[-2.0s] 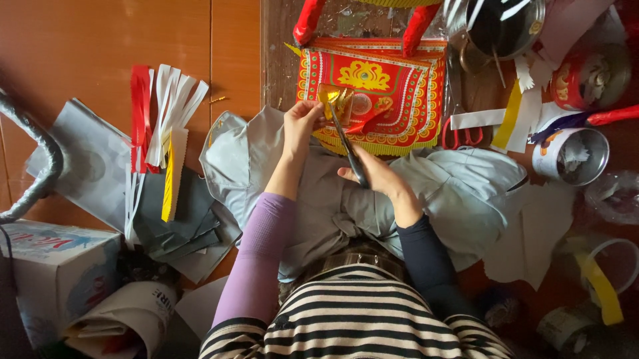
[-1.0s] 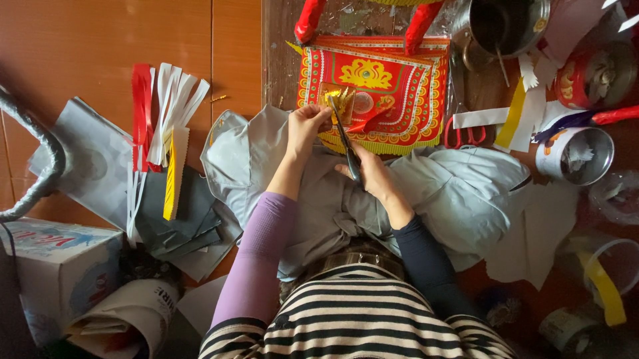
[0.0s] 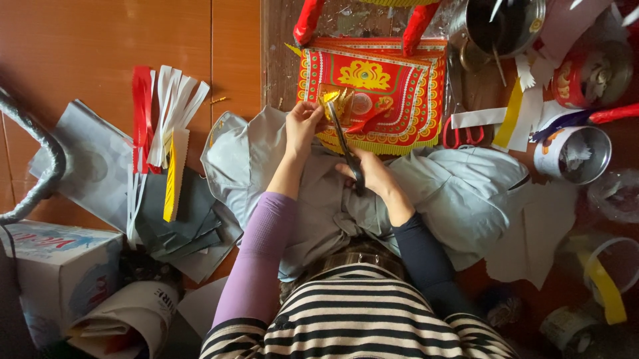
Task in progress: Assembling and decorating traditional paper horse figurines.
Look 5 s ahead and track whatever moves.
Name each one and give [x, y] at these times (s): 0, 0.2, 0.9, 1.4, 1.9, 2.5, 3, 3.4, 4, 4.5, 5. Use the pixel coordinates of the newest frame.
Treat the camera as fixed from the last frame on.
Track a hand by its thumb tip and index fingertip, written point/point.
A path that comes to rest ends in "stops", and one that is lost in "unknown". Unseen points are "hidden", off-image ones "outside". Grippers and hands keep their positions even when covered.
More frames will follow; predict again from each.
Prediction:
black-handled scissors: [345, 148] [346, 147] [346, 147] [344, 144] [340, 141] [326, 140] [313, 143] [299, 150] [275, 148] [275, 135] [272, 126]
small gold foil cutout: [326, 106] [326, 106] [328, 104] [328, 106] [326, 103] [313, 104] [301, 104] [289, 102] [268, 99] [250, 94] [251, 98]
left hand: [320, 106]/[319, 108] [320, 108]/[319, 105] [323, 108]/[322, 105] [326, 109]/[323, 106] [326, 110]/[323, 107] [311, 108]/[308, 106] [302, 107]/[299, 106] [289, 107]/[288, 106] [269, 104]/[267, 98] [251, 103]/[250, 95] [250, 103]/[247, 92]
right hand: [336, 166]/[338, 149] [339, 166]/[339, 147] [335, 170]/[341, 139] [333, 168]/[340, 132] [329, 166]/[337, 130] [318, 168]/[325, 129] [306, 167]/[310, 128] [298, 168]/[298, 137] [280, 167]/[275, 130] [286, 156]/[278, 129] [283, 149]/[278, 116]

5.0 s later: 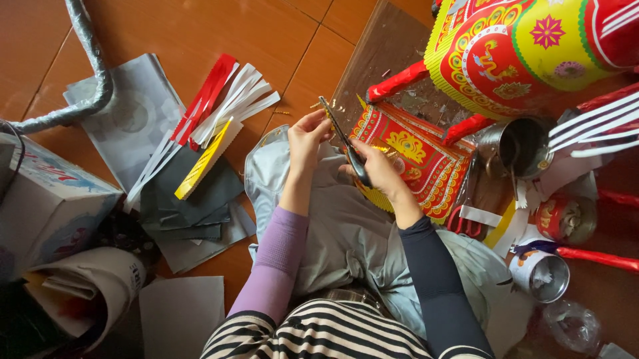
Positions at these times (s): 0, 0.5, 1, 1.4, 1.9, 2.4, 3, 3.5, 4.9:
black-handled scissors: [347, 147] [360, 132] [490, 242] [506, 215] [494, 185] [488, 178] [496, 202] stops
small gold foil cutout: [329, 117] [329, 111] [350, 113] [350, 134] [348, 138] [383, 151] [399, 215] [392, 206] [392, 209]
left hand: [327, 119]/[326, 110] [326, 116]/[327, 112] [349, 124]/[348, 116] [350, 140]/[350, 132] [346, 144]/[345, 136] [377, 147]/[380, 149] [392, 216]/[387, 225] [389, 214]/[386, 215] [386, 212]/[383, 212]
right hand: [339, 170]/[345, 141] [351, 155]/[358, 128] [474, 244]/[491, 232] [496, 212]/[505, 211] [485, 189]/[502, 189] [483, 181]/[502, 176] [410, 221]/[402, 209] [396, 209]/[393, 206] [397, 215]/[394, 212]

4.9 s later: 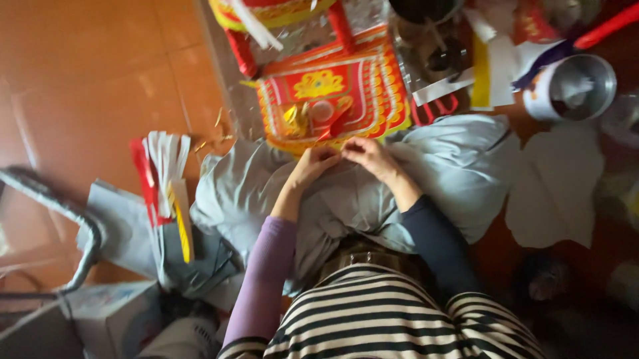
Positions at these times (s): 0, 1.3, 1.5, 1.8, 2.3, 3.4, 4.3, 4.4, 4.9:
small gold foil cutout: [340, 151] [349, 154] [349, 153] [350, 153] [351, 151] [337, 142] [288, 112] [288, 109] hidden
left hand: [339, 157]/[339, 159] [346, 161]/[345, 159] [346, 161]/[345, 162] [346, 160]/[345, 161] [345, 160]/[343, 161] [333, 147]/[331, 140] [286, 134]/[287, 124] stops
right hand: [343, 154]/[342, 152] [350, 148]/[350, 151] [352, 147]/[351, 148] [352, 145]/[352, 148] [360, 135]/[356, 144] [339, 145]/[339, 144] [292, 113]/[297, 114] [293, 107]/[298, 108] [305, 122]/[316, 119]

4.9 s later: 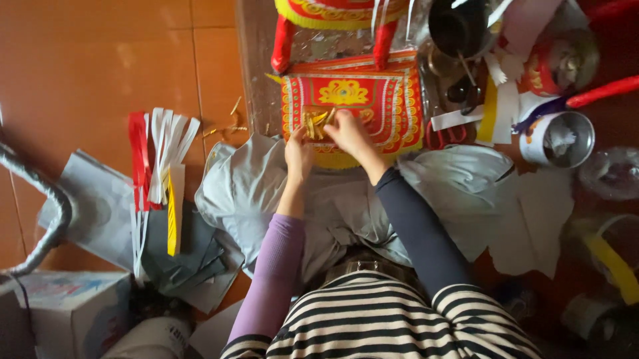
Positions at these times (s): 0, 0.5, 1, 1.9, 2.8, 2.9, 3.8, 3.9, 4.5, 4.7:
gold foil sheet: [318, 123] [405, 127] [516, 88] [495, 80] stops
red paper horse ear: [358, 133] [358, 133] [345, 135] [349, 134] [361, 133] [361, 132] [350, 156] [352, 156] [354, 123] [362, 131]
yellow paper strip with white backing: [488, 112] [488, 112] [488, 112] [495, 113] [504, 121] [499, 120] stops
short white paper strip: [456, 118] [456, 118] [456, 118] [465, 109] [474, 138] [469, 133] stops
left hand: [304, 139]/[303, 126] [309, 132]/[315, 128] [318, 137]/[323, 136] [323, 137]/[327, 136] [344, 148]/[349, 135] [347, 149]/[353, 134] [342, 149]/[340, 147] [343, 149]/[340, 146] [340, 127]/[341, 122] [348, 132]/[349, 129]
right hand: [325, 126]/[336, 124] [422, 131]/[423, 123] [522, 101]/[524, 102] [503, 106]/[494, 102] [514, 112]/[512, 112] [534, 100]/[528, 103] [410, 19]/[425, 2] [409, 23]/[425, 1] [419, 83]/[415, 66] [385, 125]/[377, 115]

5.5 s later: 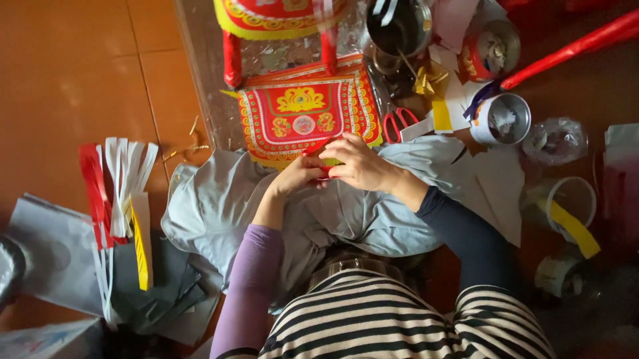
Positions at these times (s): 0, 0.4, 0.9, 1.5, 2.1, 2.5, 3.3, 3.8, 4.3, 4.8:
small gold foil cutout: hidden hidden hidden hidden [448, 69] [439, 81] hidden hidden [329, 123] [329, 123]
red paper horse ear: [326, 172] [331, 174] [325, 155] [326, 150] [326, 150] [325, 142] [315, 141] [317, 141] [325, 149] [329, 150]
left hand: [324, 173]/[329, 176] [320, 177]/[327, 180] [312, 159]/[321, 160] [316, 154]/[323, 157] [316, 155]/[323, 157] [319, 149]/[320, 156] [317, 152]/[317, 149] [315, 149]/[313, 149] [321, 155]/[320, 153] [324, 159]/[322, 157]
right hand: [333, 176]/[330, 177] [355, 176]/[355, 172] [428, 90]/[428, 90] [441, 68]/[439, 65] [437, 80]/[448, 72] [432, 99]/[434, 91] [357, 152]/[320, 138] [354, 160]/[316, 143] [330, 151]/[343, 116] [329, 152]/[346, 118]

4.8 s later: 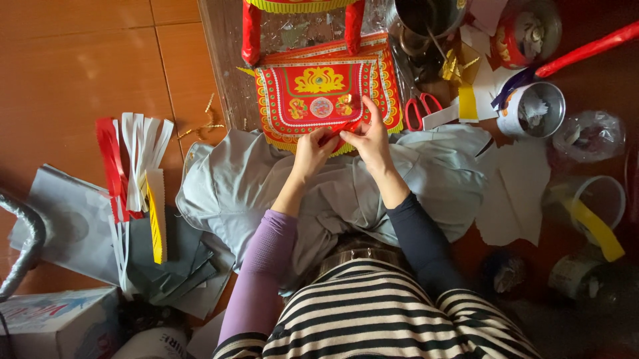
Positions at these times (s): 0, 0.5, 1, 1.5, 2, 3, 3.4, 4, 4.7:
small gold foil cutout: [344, 101] [344, 101] [344, 101] [344, 101] [344, 101] [344, 101] [344, 101] [352, 89] [336, 133]
red paper horse ear: [342, 129] [344, 133] [343, 135] [359, 148] stops
red paper horse ear: hidden hidden hidden [329, 133] [332, 133] [334, 152] [346, 165] [324, 125] [330, 119]
left hand: [336, 138]/[334, 135] [334, 142]/[334, 138] [327, 143]/[330, 139] [321, 149]/[322, 127] [330, 147]/[325, 142] [330, 158]/[340, 154] [342, 164]/[348, 163] [313, 134]/[322, 133] [318, 126]/[329, 124]
right hand: [343, 132]/[363, 96] [352, 127]/[372, 95] [351, 126]/[365, 99] [387, 106]/[385, 88] [385, 21]/[398, 7] [346, 160]/[337, 156] [358, 175]/[355, 171] [353, 97]/[352, 89] [346, 131]/[338, 123]

